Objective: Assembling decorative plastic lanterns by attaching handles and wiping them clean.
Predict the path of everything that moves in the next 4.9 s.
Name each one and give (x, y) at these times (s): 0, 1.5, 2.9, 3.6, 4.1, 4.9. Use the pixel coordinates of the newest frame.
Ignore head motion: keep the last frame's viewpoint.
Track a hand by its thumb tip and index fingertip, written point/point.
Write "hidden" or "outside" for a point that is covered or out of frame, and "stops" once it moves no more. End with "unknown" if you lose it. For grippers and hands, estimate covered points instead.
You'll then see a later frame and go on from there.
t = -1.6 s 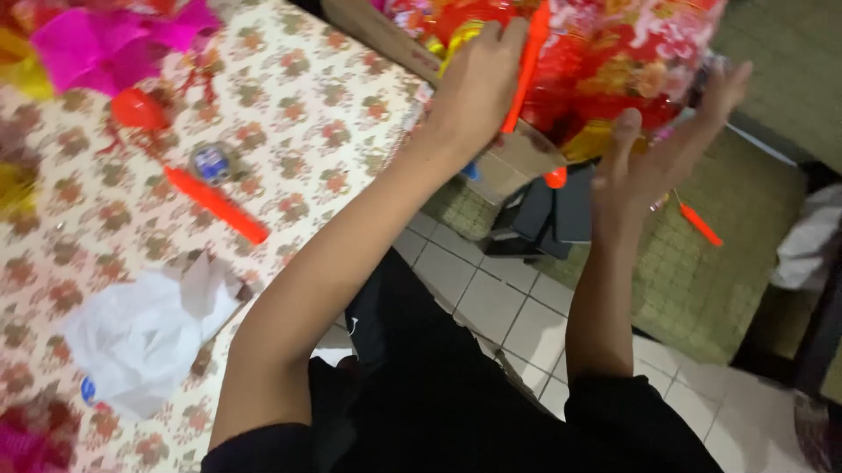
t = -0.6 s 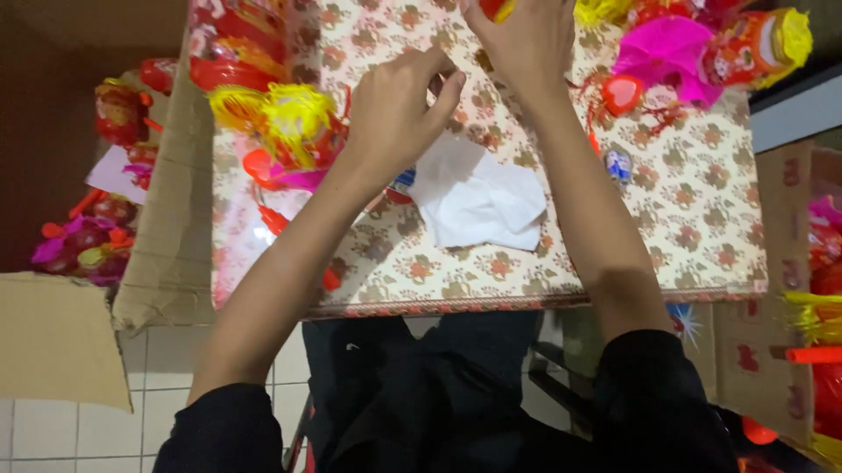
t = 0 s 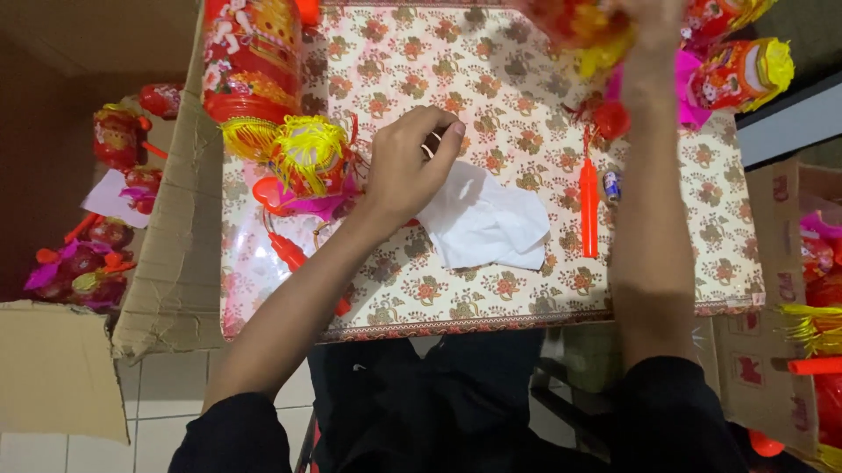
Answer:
large red printed lantern with yellow tassel: hidden (526, 106) (550, 107) stops
orange plastic handle tube: hidden (451, 168) (473, 165) (484, 168) (484, 158) (485, 168)
orange handle cap with yellow wire: hidden (447, 113) (509, 152) (521, 147) (524, 140) (527, 139)
left hand: (455, 124)/(460, 134) (447, 139)/(451, 77) (473, 175)/(478, 153) (479, 164)/(485, 150) (492, 165)/(490, 123) (496, 185)/(485, 140)

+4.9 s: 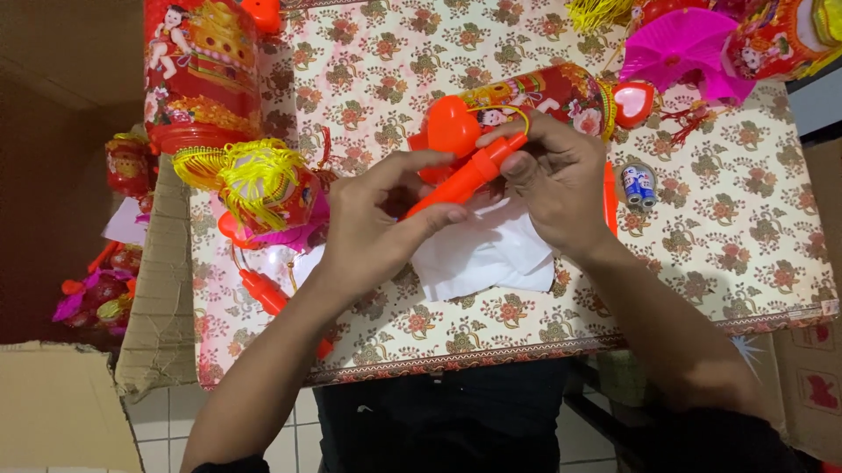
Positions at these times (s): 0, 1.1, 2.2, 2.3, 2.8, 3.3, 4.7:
orange plastic handle tube: (450, 193) (446, 188) (453, 183) (455, 185) (462, 185) (442, 187) (373, 224)
orange handle cap with yellow wire: (500, 152) (499, 149) (495, 156) (497, 159) (494, 160) (493, 164) (441, 221)
left hand: (465, 212)/(448, 158) (474, 206)/(452, 158) (447, 184)/(456, 165) (441, 181)/(457, 167) (451, 192)/(467, 183) (457, 193)/(447, 165) (388, 213)/(378, 196)
right hand: (507, 162)/(483, 145) (495, 156)/(486, 148) (499, 173)/(479, 148) (497, 174)/(476, 150) (500, 170)/(476, 150) (481, 184)/(490, 144) (426, 229)/(439, 215)

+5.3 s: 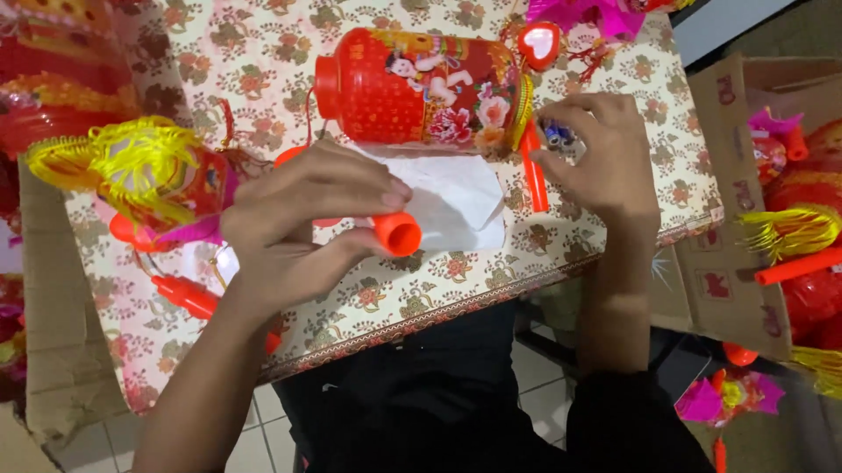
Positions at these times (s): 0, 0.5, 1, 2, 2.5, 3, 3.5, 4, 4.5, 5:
orange plastic handle tube: (395, 233) (410, 236) (369, 225) (405, 226) (407, 226) (408, 217) (445, 235) (449, 236) (435, 223) (336, 172)
blue and white AA battery: (564, 134) (545, 187) (522, 249) (448, 245) (433, 241) hidden hidden hidden hidden hidden
blue and white AA battery: (551, 134) (551, 134) (551, 134) (551, 134) (551, 134) (551, 134) (560, 138) (615, 166) (492, 249) (370, 173)
left hand: (396, 237)/(389, 210) (413, 244)/(409, 211) (357, 250)/(369, 191) (417, 255)/(400, 194) (411, 242)/(420, 204) (397, 221)/(412, 192) (442, 239)/(448, 216) (452, 245)/(455, 216) (439, 237)/(440, 202) (351, 188)/(338, 147)
right hand: (535, 148)/(543, 114) (550, 125)/(550, 116) (567, 225)/(600, 257) (440, 258)/(475, 248) (422, 263)/(442, 247) (619, 79)/(580, 96) (556, 148)/(548, 124) (625, 170)/(656, 165) (488, 263)/(535, 261) (375, 197)/(383, 172)

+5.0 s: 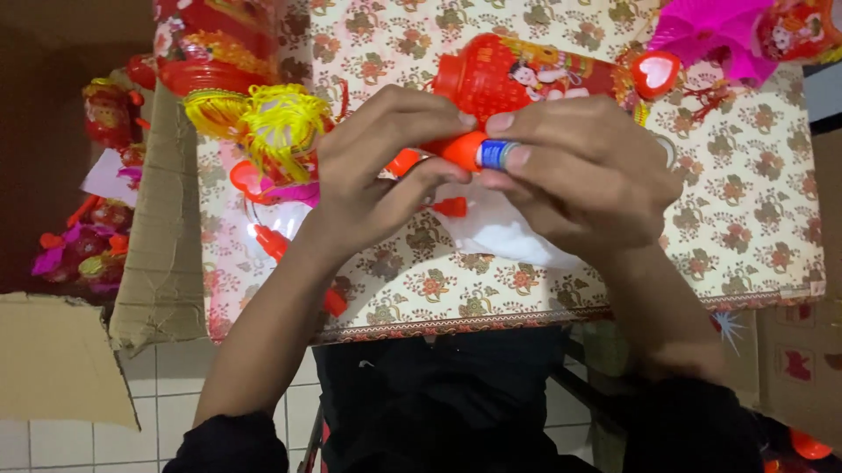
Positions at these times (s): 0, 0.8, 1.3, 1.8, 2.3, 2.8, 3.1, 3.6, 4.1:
orange plastic handle tube: (459, 150) (435, 138) (480, 103) (450, 147) (433, 155) (441, 156) (427, 166) (435, 163) (451, 154)
orange handle cap with yellow wire: (450, 206) (417, 205) (526, 73) (504, 112) (486, 134) (477, 141) (473, 151) (494, 149) (503, 145)
blue and white AA battery: (496, 155) (458, 137) (501, 91) (473, 139) hidden hidden hidden hidden hidden
left hand: (470, 168)/(467, 127) (424, 155)/(443, 117) (472, 116)/(476, 99) (455, 149)/(453, 131) (459, 160)/(454, 127) (448, 164)/(454, 152) (447, 171)/(453, 141) (456, 187)/(443, 142) (449, 163)/(453, 137)
right hand: (487, 181)/(505, 158) (444, 221)/(435, 220) (553, 52)/(501, 58) (515, 107)/(512, 65) (480, 154)/(489, 121) (493, 147)/(487, 128) (475, 156)/(480, 141) (497, 159)/(495, 135) (504, 155)/(506, 128)

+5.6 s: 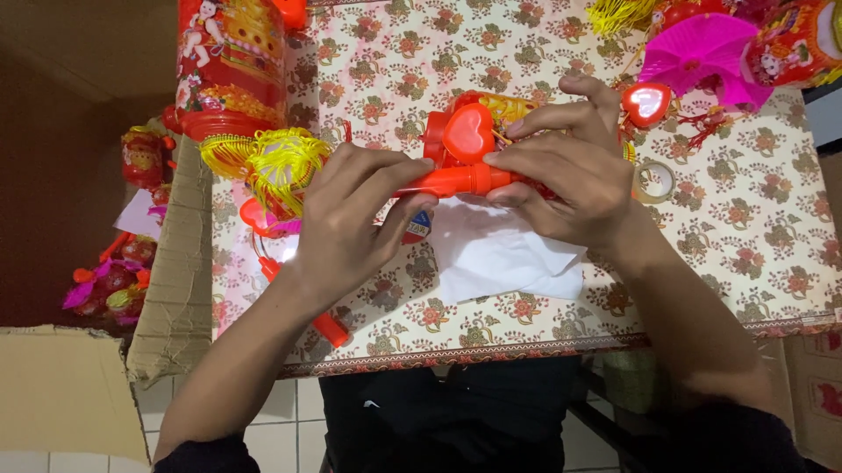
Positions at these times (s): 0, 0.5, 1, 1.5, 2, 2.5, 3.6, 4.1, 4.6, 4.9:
orange plastic handle tube: (437, 183) (439, 181) (439, 176) (437, 177) (441, 184) (436, 185) (439, 187) (434, 187) (443, 189) (453, 190)

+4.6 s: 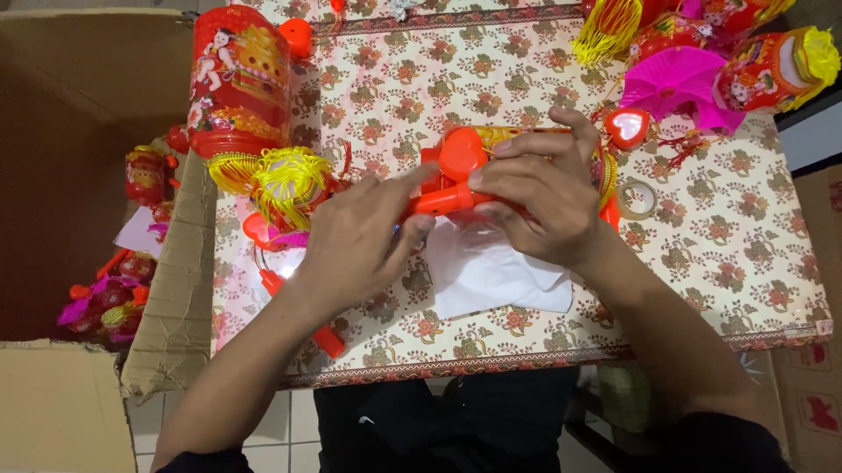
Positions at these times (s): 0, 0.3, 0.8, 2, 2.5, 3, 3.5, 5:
large red printed lantern with yellow tassel: (516, 163) (516, 163) (516, 163) (478, 170) (486, 160) (496, 115) (488, 145) (514, 183)
orange plastic handle tube: (437, 202) (446, 204) (427, 185) (355, 153) (359, 170) (315, 158) (358, 172) (337, 159)
orange handle cap with yellow wire: (476, 194) (485, 194) (467, 166) (358, 106) (363, 125) (301, 99) (358, 105) (325, 96)
left hand: (431, 217)/(430, 175) (439, 216)/(432, 188) (423, 201)/(418, 178) (338, 181)/(355, 129) (339, 167)/(386, 163) (302, 154)/(349, 145) (342, 171)/(376, 137) (311, 139)/(366, 153)
right hand: (472, 207)/(476, 183) (481, 205)/(482, 178) (493, 209)/(494, 131) (534, 157)/(467, 101) (553, 140)/(478, 100) (500, 182)/(564, 56) (521, 165)/(511, 78) (536, 151)/(488, 103)

